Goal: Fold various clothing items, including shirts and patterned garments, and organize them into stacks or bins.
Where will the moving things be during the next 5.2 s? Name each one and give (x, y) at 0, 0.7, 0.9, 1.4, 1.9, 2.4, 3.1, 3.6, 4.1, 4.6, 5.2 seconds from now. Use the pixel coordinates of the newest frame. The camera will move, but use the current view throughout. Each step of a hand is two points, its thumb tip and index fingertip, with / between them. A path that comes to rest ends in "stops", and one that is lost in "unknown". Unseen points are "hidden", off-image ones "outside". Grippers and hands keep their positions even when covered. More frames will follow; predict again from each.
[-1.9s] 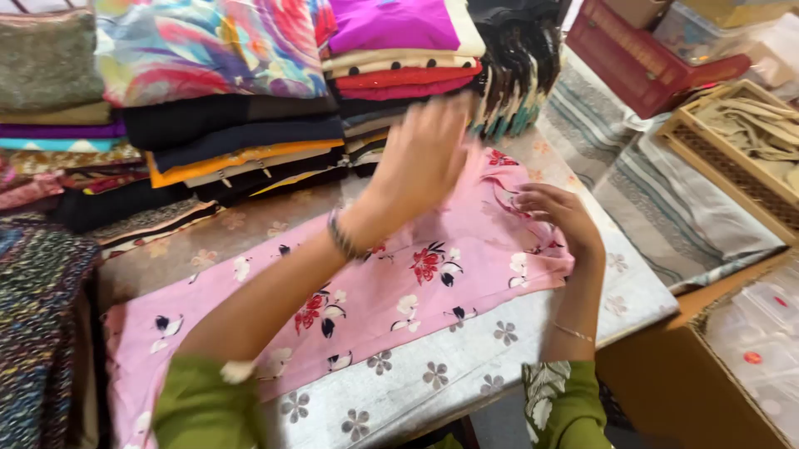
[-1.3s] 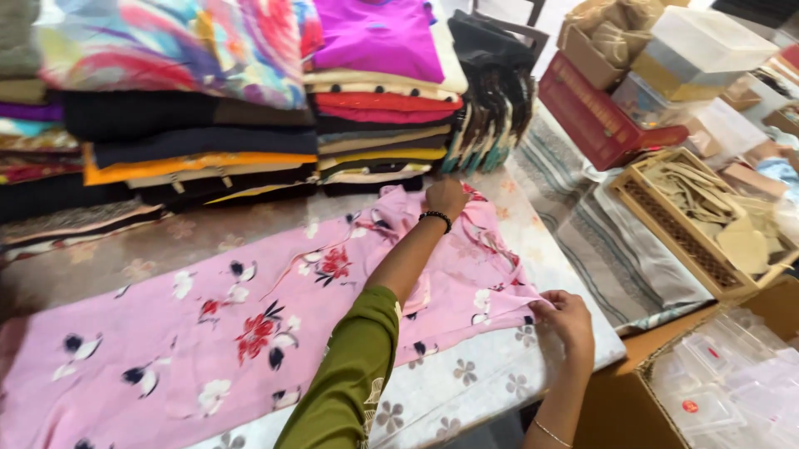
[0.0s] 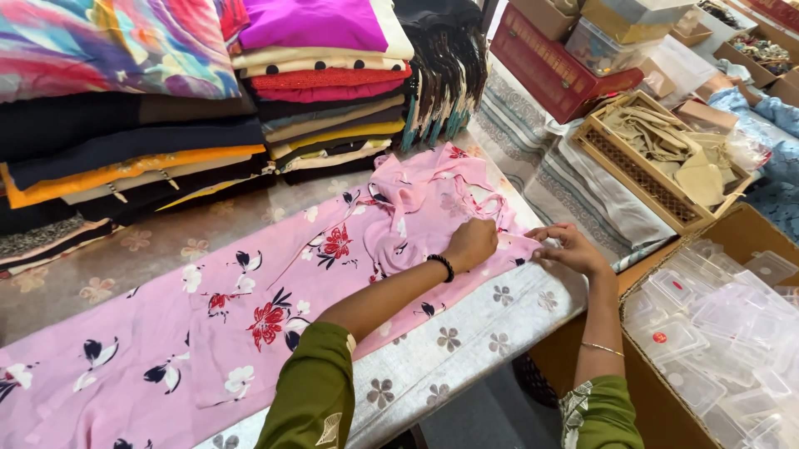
pink floral dress: (281, 293) (284, 301) (288, 297) (305, 282) (306, 281) (294, 276) (323, 277) (337, 275) (352, 278) (339, 280) (331, 298)
left hand: (495, 236)/(490, 240) (486, 212)/(488, 207) (488, 226)/(489, 212) (444, 256)/(436, 259) (375, 298)/(391, 280) (389, 203)/(391, 198) (306, 248)/(287, 220) (186, 384)/(195, 362) (186, 366)/(173, 364) (252, 394)/(246, 378) (366, 265)/(362, 256)
right hand: (535, 255)/(531, 241) (527, 237)/(533, 240) (527, 236)/(534, 239) (527, 228)/(536, 228) (524, 228)/(533, 228) (523, 225)/(532, 224) (531, 226)/(541, 228) (530, 227)/(539, 228) (530, 229)/(533, 233) (536, 233)/(544, 233) (535, 236)/(545, 238)

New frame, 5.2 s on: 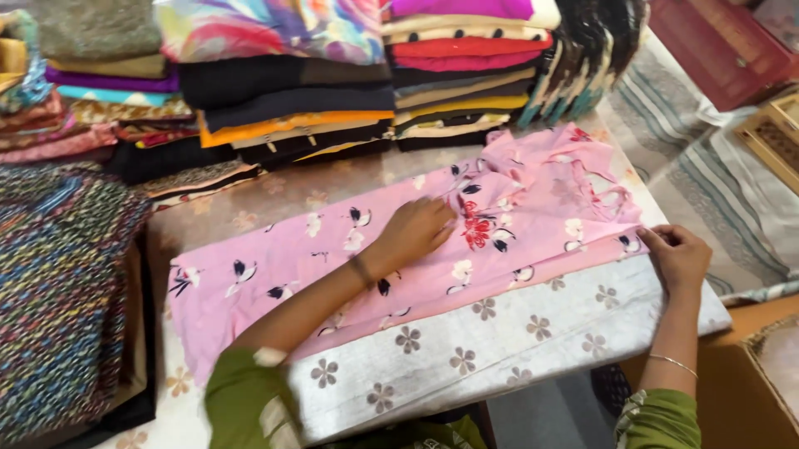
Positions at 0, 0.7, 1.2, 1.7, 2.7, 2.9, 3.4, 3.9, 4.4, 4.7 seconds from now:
pink floral dress: (412, 256) (417, 253) (412, 256) (419, 259) (423, 247) (421, 240) (410, 239) (411, 258) (410, 248) (405, 256)
left hand: (453, 227)/(450, 218) (515, 35)/(502, 42) unknown
right hand: (641, 230)/(653, 235) (646, 237)/(656, 240) (645, 241)/(654, 244) (645, 237)/(654, 241) (523, 193)/(532, 173) (537, 182)/(538, 170) (584, 179)/(576, 171) (604, 138)/(608, 133) (595, 147)/(589, 141) (594, 151)/(587, 147)

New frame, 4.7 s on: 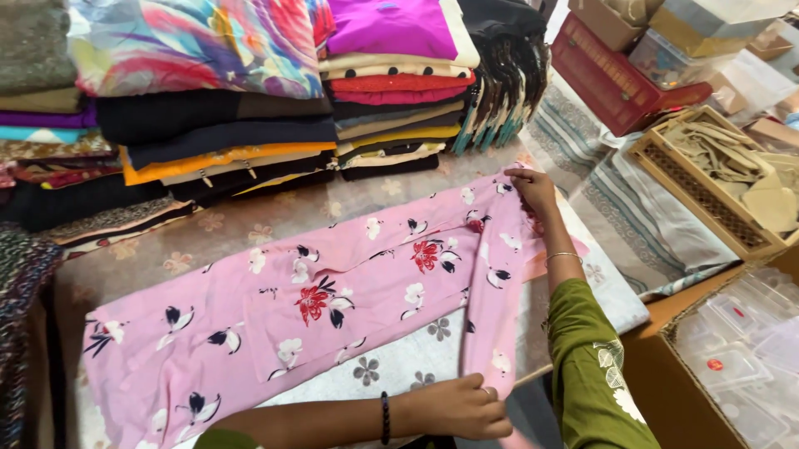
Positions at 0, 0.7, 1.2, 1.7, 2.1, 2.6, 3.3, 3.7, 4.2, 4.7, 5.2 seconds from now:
pink floral dress: (337, 293) (330, 290) (334, 283) (344, 292) (348, 293) (347, 285) (347, 288) (343, 282) (343, 287) (357, 285) (355, 286)
left hand: (489, 423)/(494, 420) (267, 319)/(232, 299) (259, 318)/(265, 305) (254, 327)/(257, 310) (268, 343)/(266, 305) (267, 357)/(237, 295) (255, 335)/(233, 290) (260, 330)/(254, 305) (248, 347)/(227, 290) (247, 333)/(214, 288) (241, 330)/(194, 287)
right hand: (512, 177)/(506, 173) (505, 176)/(499, 171) (516, 182)/(510, 169) (495, 206)/(485, 197) (495, 204)/(487, 191) (499, 183)/(495, 180) (480, 191)/(483, 176) (462, 252)/(456, 238) (475, 244)/(471, 238) (472, 261)/(467, 256) (466, 254)/(463, 248)

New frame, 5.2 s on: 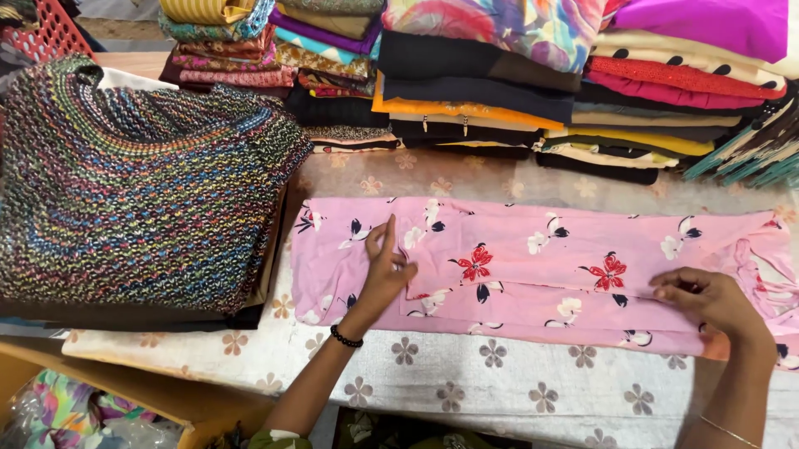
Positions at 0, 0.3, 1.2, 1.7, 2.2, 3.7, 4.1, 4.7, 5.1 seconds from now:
pink floral dress: (539, 274) (528, 272) (528, 272) (509, 262) (510, 261) (507, 253) (512, 253) stops
left hand: (414, 266)/(391, 215) (471, 263)/(466, 221) (350, 246)/(332, 223) (347, 274)/(321, 290) (323, 289)/(334, 250) (283, 308)/(293, 286) (309, 310)/(293, 284) (275, 316)/(278, 283) (375, 286)/(367, 256)
right hand: (661, 291)/(658, 283) (630, 259)/(640, 226) (607, 259)/(627, 223) (607, 259)/(627, 225) (607, 259)/(628, 226) (602, 257)/(619, 229) (604, 255)/(627, 228) stops

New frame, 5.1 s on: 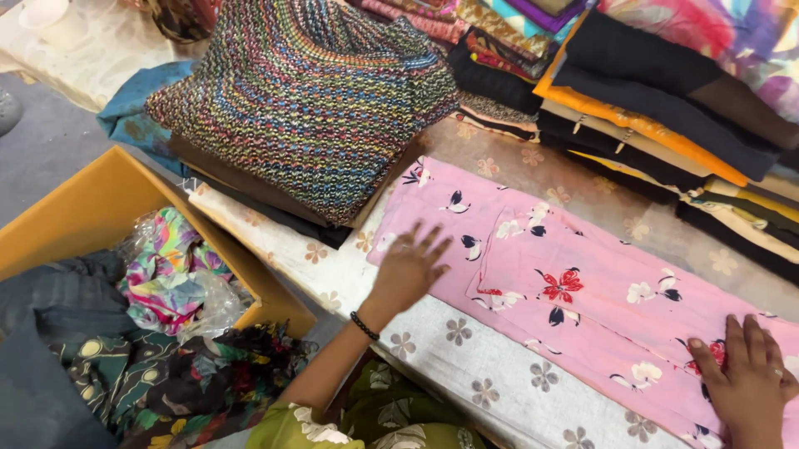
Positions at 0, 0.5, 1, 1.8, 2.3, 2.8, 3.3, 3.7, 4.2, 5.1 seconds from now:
pink floral dress: (589, 299) (596, 305) (609, 323) (668, 348) (661, 342) (670, 348) (619, 323) (654, 343) (660, 346) (544, 267)
left hand: (446, 267)/(450, 236) (425, 220)/(391, 199) (444, 233)/(425, 192) (569, 278)/(584, 249) (490, 193)/(499, 199) (486, 187)/(497, 189) (459, 169)/(476, 166) (455, 169)/(470, 166) (458, 174)/(472, 170) (480, 190)/(513, 192)
right hand: (694, 346)/(733, 328) (688, 349)/(729, 327) (680, 351)/(719, 324) (678, 340)/(715, 314) (657, 310)/(680, 292) (507, 260)/(547, 242) (497, 233)/(512, 209) (684, 326)/(672, 311) (592, 303)/(628, 295) (575, 259)/(569, 244)

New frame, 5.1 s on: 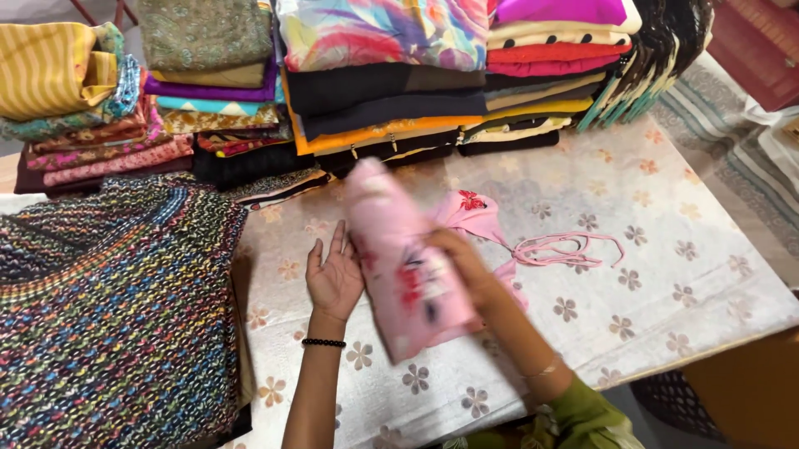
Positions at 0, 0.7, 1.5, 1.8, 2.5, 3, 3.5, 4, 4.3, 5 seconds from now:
pink floral dress: (418, 262) (456, 257) (481, 303) (456, 313) (449, 336) (444, 342) (445, 344) (444, 334) (445, 329) (446, 327)
left hand: (319, 241)/(347, 219) (398, 265)/(404, 262) (480, 380)/(506, 335) (446, 382)/(475, 350) (422, 353)/(441, 331) (400, 298)/(369, 271) (393, 292)/(379, 287) (390, 287)/(378, 286) (378, 282)/(371, 293) (373, 281)/(375, 290)
right hand: (432, 239)/(419, 229) (523, 245)/(524, 223) (506, 231)/(449, 249) (482, 208)/(431, 214) (456, 179)/(444, 175) (481, 318)/(478, 324) (478, 320)/(457, 325) (496, 281)/(508, 295) (508, 278)/(517, 286) (517, 263)/(506, 248)

